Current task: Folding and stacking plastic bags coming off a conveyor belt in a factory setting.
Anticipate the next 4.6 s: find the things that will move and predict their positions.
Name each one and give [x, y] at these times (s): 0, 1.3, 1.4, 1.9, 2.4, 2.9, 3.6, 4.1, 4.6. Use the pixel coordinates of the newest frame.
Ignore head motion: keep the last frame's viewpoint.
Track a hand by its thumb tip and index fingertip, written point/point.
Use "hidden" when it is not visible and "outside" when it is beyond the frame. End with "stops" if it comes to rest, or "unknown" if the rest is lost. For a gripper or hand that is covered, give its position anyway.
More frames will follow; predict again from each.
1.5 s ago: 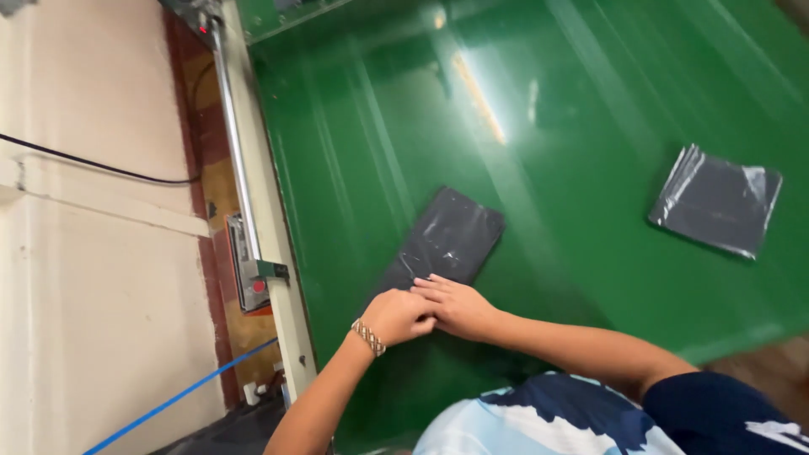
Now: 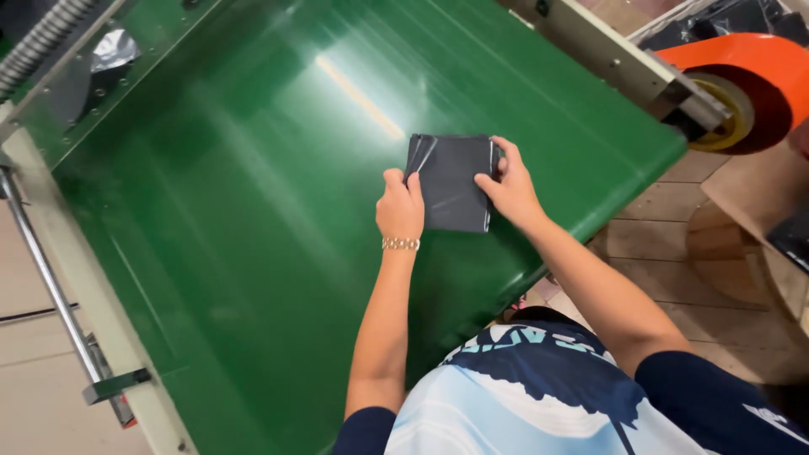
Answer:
black plastic bag: [451, 183] [765, 435] outside outside outside outside outside hidden hidden
black plastic bag: hidden [757, 397] outside hidden hidden hidden hidden hidden hidden
left hand: [413, 176]/[400, 181] [738, 388]/[757, 354] [793, 394]/[782, 343] outside outside outside [721, 418]/[700, 413] outside/[520, 454] [493, 433]/[488, 418]
right hand: [477, 180]/[491, 140] [759, 406]/[760, 389] outside outside outside outside outside [601, 390]/[595, 387] [567, 329]/[563, 328]

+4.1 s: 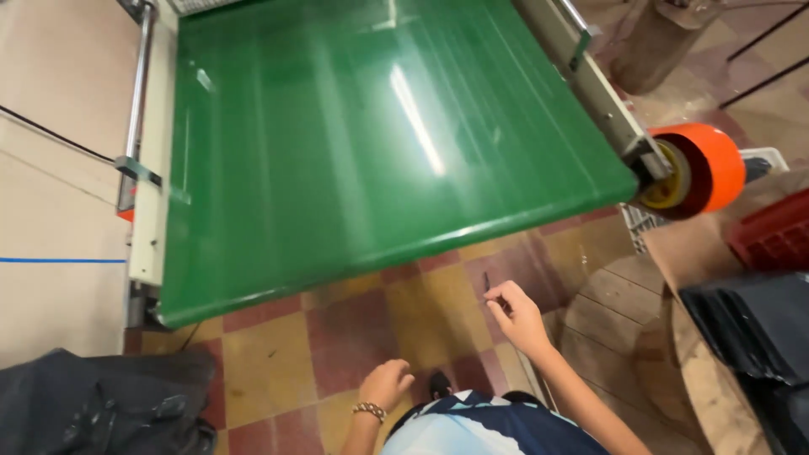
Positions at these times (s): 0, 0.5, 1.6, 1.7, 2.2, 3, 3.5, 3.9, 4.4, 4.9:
black plastic bag: hidden outside [425, 98] [425, 100] [418, 86] [428, 89] [428, 122] [421, 93] [430, 101] [425, 121]
left hand: [411, 377]/[409, 374] [396, 317]/[398, 311] [455, 180]/[458, 149] [451, 182]/[457, 153] [417, 231]/[430, 202] [378, 94]/[368, 105] [414, 99]/[406, 93] [356, 107]/[391, 112] [398, 140]/[386, 118] [412, 173]/[400, 141]
right hand: [493, 302]/[489, 301] [488, 251]/[486, 253] [511, 194]/[543, 187] [511, 195]/[538, 195] [517, 158]/[526, 132] [471, 67]/[476, 78] [452, 95]/[461, 78] [469, 101]/[470, 92] [450, 131]/[452, 116] [454, 129]/[466, 100]

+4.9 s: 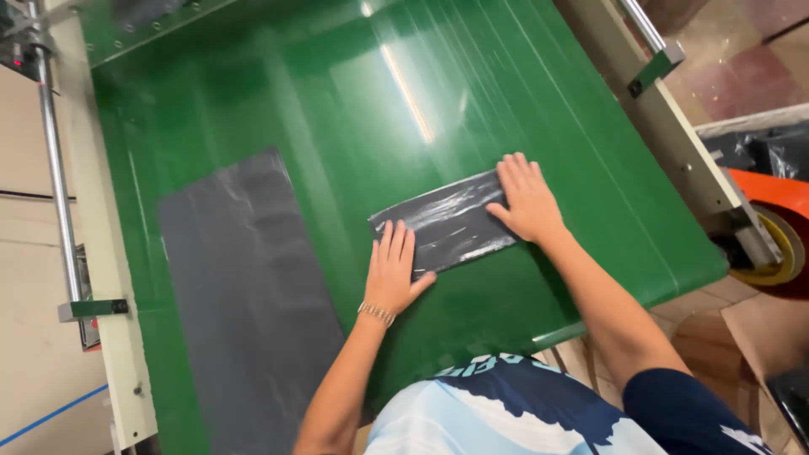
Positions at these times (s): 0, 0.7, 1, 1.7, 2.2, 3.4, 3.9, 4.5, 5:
black plastic bag: [449, 221] [481, 233] [490, 228] [481, 232] stops
black plastic bag: [250, 310] [250, 310] [250, 310] [260, 295] [252, 269] [265, 233] [262, 258] [277, 275] [299, 275]
left hand: [435, 275]/[413, 233] [440, 218]/[449, 228] [449, 222]/[437, 227] [286, 446]/[267, 415] [174, 363]/[173, 357] [142, 237]/[199, 231] [184, 299]/[156, 283] [237, 349]/[235, 347] [236, 285]/[252, 292]
right hand: [483, 209]/[495, 166] [498, 256]/[492, 262] [527, 250]/[521, 248] [366, 419]/[317, 417] [306, 348]/[301, 329] [247, 189]/[237, 179] [290, 266]/[276, 267] [251, 346]/[225, 332] [287, 303]/[283, 305]

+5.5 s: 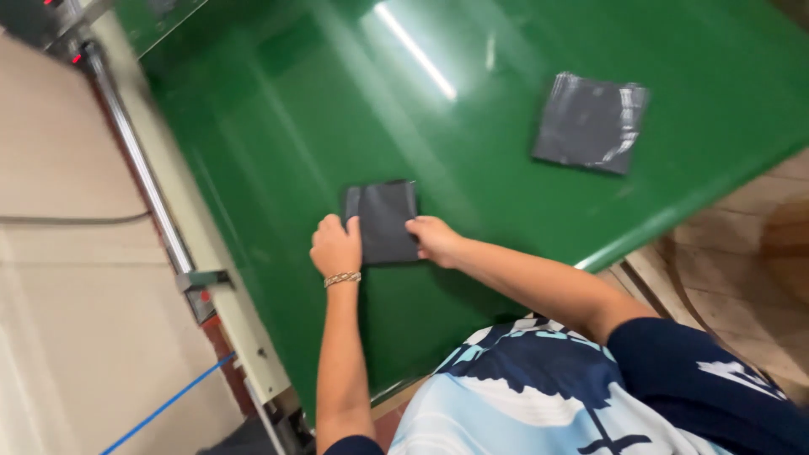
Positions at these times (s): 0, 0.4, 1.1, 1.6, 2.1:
black plastic bag: [589, 123] [589, 123] [655, 137] [723, 151] outside
black plastic bag: [382, 222] [498, 167] [597, 123] [719, 160] outside
left hand: [356, 219]/[341, 227] [470, 179]/[449, 180] [568, 107]/[540, 104] [681, 169]/[693, 151] outside
right hand: [407, 225]/[403, 228] [505, 181]/[517, 153] [630, 121]/[645, 78] [736, 187]/[753, 92] outside

